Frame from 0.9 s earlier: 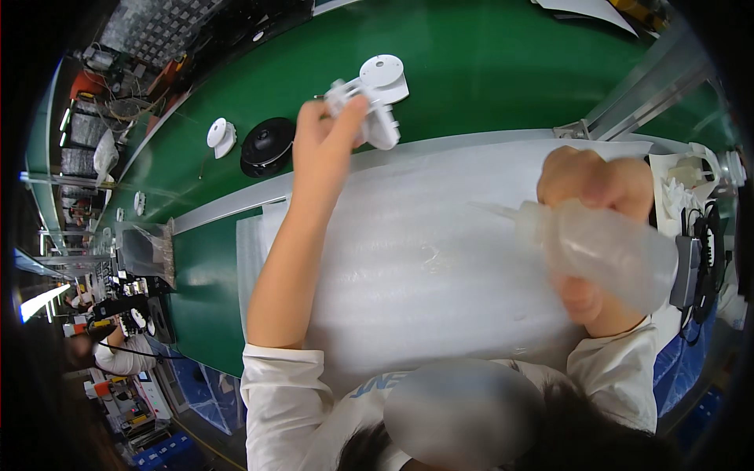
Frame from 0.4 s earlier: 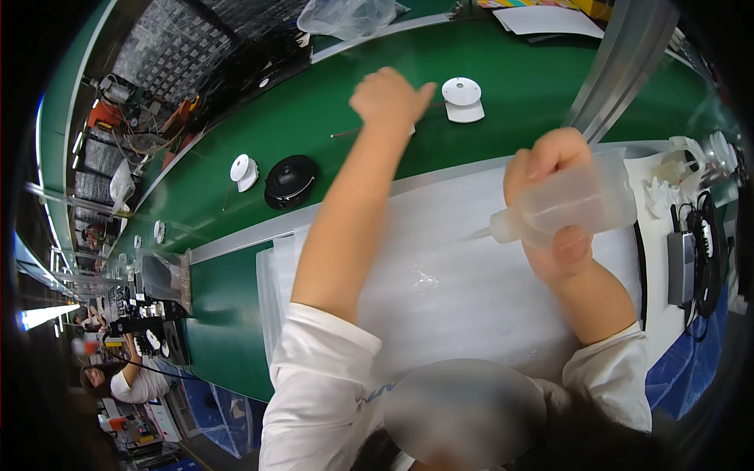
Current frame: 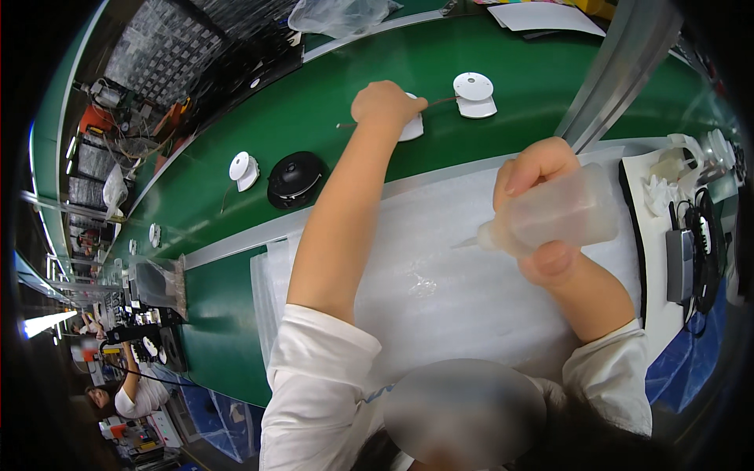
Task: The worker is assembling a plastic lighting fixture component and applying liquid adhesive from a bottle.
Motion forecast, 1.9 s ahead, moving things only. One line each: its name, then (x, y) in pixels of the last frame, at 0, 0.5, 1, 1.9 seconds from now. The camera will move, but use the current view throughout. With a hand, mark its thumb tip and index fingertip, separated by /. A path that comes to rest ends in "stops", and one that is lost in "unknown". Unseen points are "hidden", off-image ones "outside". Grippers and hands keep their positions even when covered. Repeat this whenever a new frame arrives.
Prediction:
translucent glue bottle: (554, 214) (567, 286) (500, 306) (490, 333)
white plastic fixture component with wire: (408, 118) (398, 219) (413, 247) (402, 245)
left hand: (426, 105)/(392, 109) (401, 253)/(369, 210) (415, 274)/(418, 300) (401, 278)/(387, 250)
right hand: (535, 255)/(504, 205) (512, 378)/(559, 242) (459, 375)/(489, 274) (451, 387)/(481, 316)

